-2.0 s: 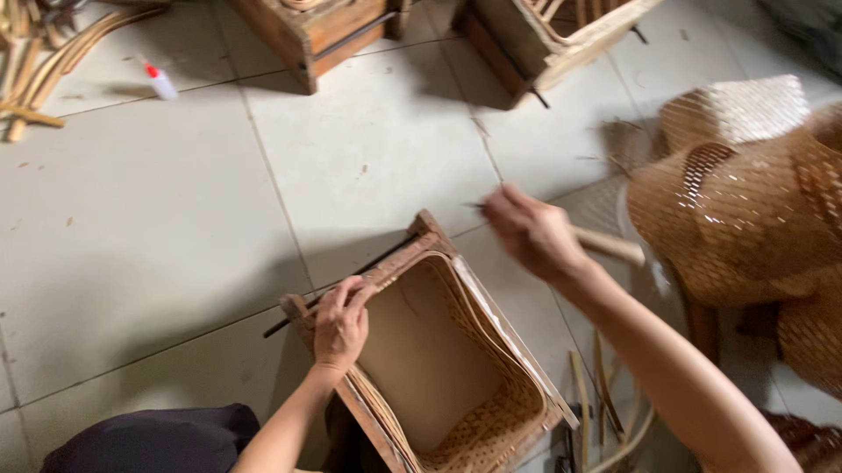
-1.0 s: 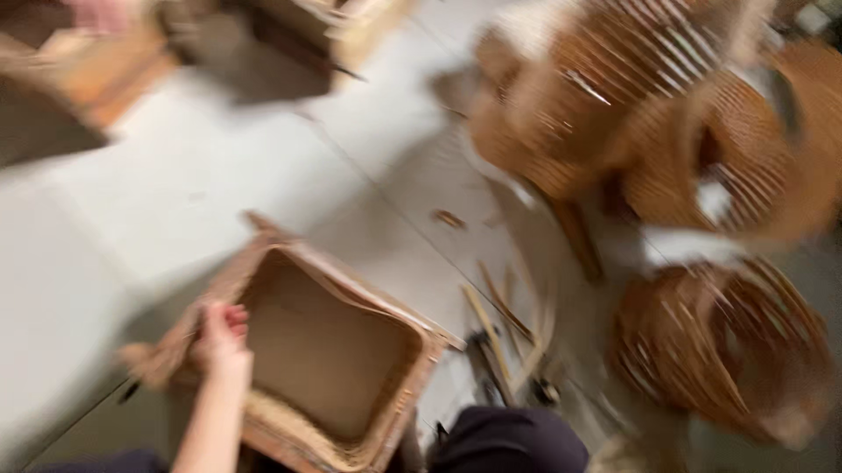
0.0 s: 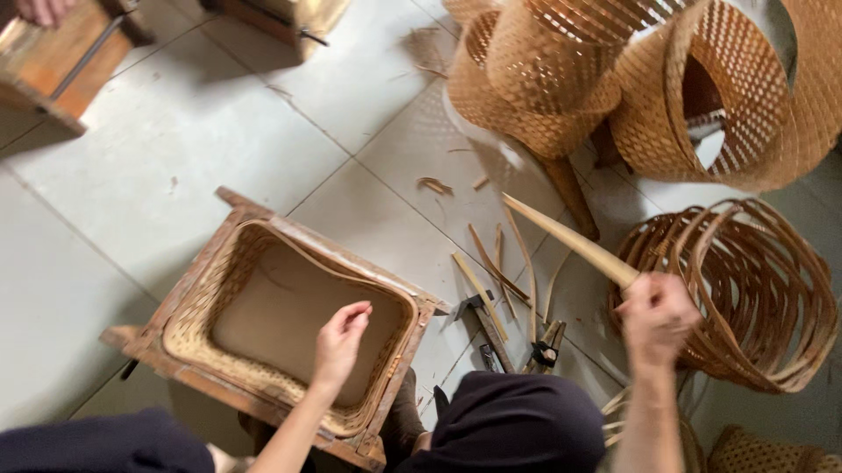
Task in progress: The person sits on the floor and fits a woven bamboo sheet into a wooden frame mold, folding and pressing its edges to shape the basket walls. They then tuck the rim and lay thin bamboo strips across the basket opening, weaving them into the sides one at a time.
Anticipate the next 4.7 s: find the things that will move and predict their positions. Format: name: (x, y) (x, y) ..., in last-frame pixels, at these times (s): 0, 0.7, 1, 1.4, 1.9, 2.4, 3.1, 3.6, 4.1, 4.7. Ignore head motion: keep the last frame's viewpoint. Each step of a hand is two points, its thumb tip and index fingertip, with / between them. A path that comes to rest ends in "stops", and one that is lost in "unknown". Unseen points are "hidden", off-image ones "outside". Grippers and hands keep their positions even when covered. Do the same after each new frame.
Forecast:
long wide bamboo strip: (579, 244) (339, 200) (284, 242) (294, 246) (298, 267) (297, 275) (326, 267) (305, 270) stops
long thin bamboo strip: (529, 267) (529, 267) (529, 267) (529, 267) (529, 267) (529, 267) (529, 267) (528, 264) (534, 273) (554, 230)
left hand: (363, 314)/(367, 302) (377, 314)/(324, 302) (394, 321)/(392, 320) (399, 325)/(400, 333) (388, 310)/(388, 298) (396, 313)/(399, 312) (390, 295)/(384, 297) (386, 402)/(381, 384) (372, 403)/(368, 384) (392, 380)/(384, 358)
right hand: (652, 279)/(644, 275) (533, 90)/(495, 84) (261, 215)/(265, 204) (266, 226)/(279, 213) (280, 251)/(274, 237) (277, 255)/(271, 242) (273, 258)/(260, 230) (523, 294)/(527, 290) (524, 331)/(544, 317) (593, 254)/(591, 261)

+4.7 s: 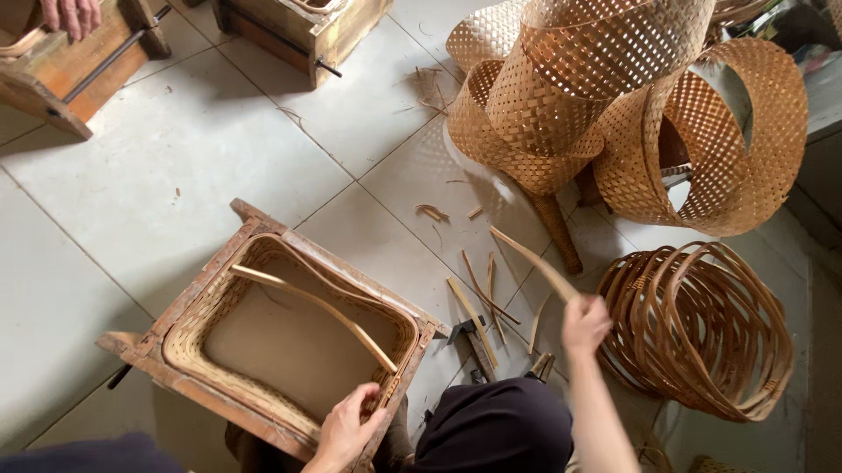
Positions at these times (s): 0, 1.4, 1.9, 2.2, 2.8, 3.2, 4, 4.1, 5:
wooden frame mold with woven basket: (283, 344) (299, 332) (299, 332) (299, 332) (297, 291) (333, 263) (336, 276) (333, 274) (315, 317)
long thin bamboo strip: (542, 267) (285, 312) (282, 319) (286, 305) (311, 257) stops
short brown bamboo strip: (484, 294) (484, 294) (484, 294) (484, 294) (484, 294) (484, 294) (484, 294) (484, 294) (476, 251)
left hand: (384, 408)/(376, 386) (365, 360)/(358, 337) (357, 352)/(353, 338) (328, 317)/(322, 311) outside (227, 322)/(242, 316) (239, 355)/(234, 356) (242, 343)/(237, 346) (338, 423)/(340, 376)
right hand: (578, 291)/(576, 297) (250, 282)/(255, 277) (252, 300)/(255, 295) (328, 355)/(334, 346) (356, 408)/(350, 379) (426, 341)/(417, 323) (313, 335)/(312, 336) (316, 339)/(312, 337) (479, 260)/(480, 242)

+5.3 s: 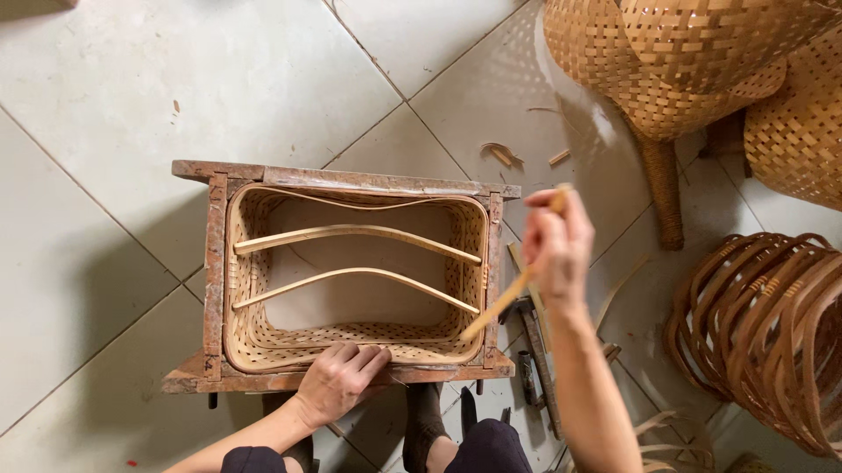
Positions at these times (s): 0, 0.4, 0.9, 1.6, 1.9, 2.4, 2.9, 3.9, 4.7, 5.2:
wooden frame mold with woven basket: (353, 279) (356, 275) (359, 271) (360, 274) (351, 275) (361, 270) (368, 264) stops
short brown bamboo strip: (516, 282) (444, 292) (444, 284) (438, 286) (437, 265) stops
short yellow bamboo strip: (528, 291) (528, 291) (528, 291) (528, 291) (528, 291) (548, 224) (417, 276) (411, 277) (402, 267) (400, 277)
left hand: (375, 381)/(383, 349) (380, 391)/(385, 353) (393, 226)/(393, 197) (389, 202)/(386, 196) (380, 212)/(386, 192) (359, 383)/(357, 343) (360, 378)/(360, 348) (375, 196)/(376, 183) (342, 193)/(339, 182) (331, 190)/(326, 181)
right hand: (544, 206)/(532, 198) (452, 208)/(442, 214) (430, 202)/(438, 211) (417, 208)/(426, 217) (447, 200)/(451, 195) (544, 223)/(548, 222) (439, 202)/(430, 196) (404, 211)/(410, 205) (383, 204)/(396, 183) (356, 183)/(349, 148)

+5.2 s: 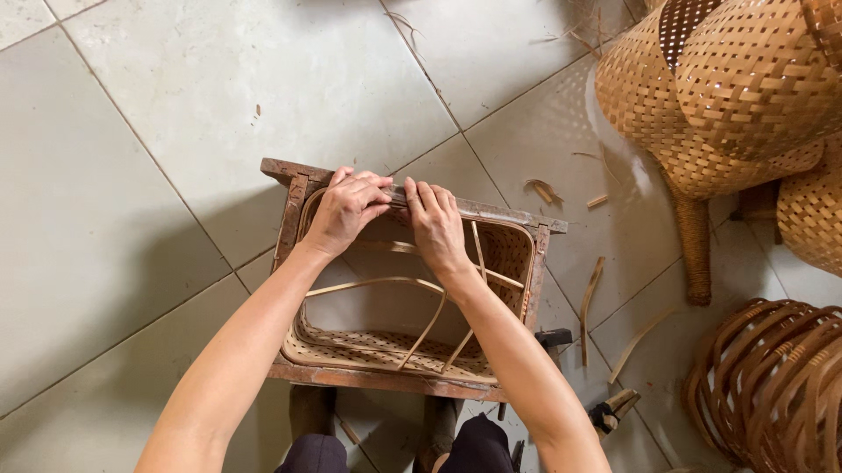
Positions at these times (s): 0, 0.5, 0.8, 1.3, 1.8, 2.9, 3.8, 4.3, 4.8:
wooden frame mold with woven basket: (410, 282) (394, 308) (408, 296) (417, 286) (417, 288) (412, 292) (394, 304) (416, 282) (418, 286)
short tan bamboo strip: (587, 305) (594, 280) (597, 268) (430, 298) (419, 301) (411, 305) stops
short pale curved bamboo strip: (638, 339) (638, 339) (638, 339) (638, 339) (638, 339) (638, 339) (695, 312) (398, 292) (383, 296)
left hand: (384, 209)/(382, 201) (375, 221)/(371, 214) (383, 324)/(381, 305) (366, 393)/(371, 369) (390, 353)/(375, 319) (384, 219)/(397, 211) (335, 216)/(332, 210) (353, 207)/(351, 202) (356, 208)/(355, 202)
right hand: (409, 206)/(409, 173) (580, 214)/(594, 204) (596, 263)/(604, 257) (452, 217)/(443, 215) (418, 235)/(418, 237) (401, 246)/(407, 237) (724, 314)/(728, 318) (414, 189)/(397, 176) (386, 210)/(374, 212)

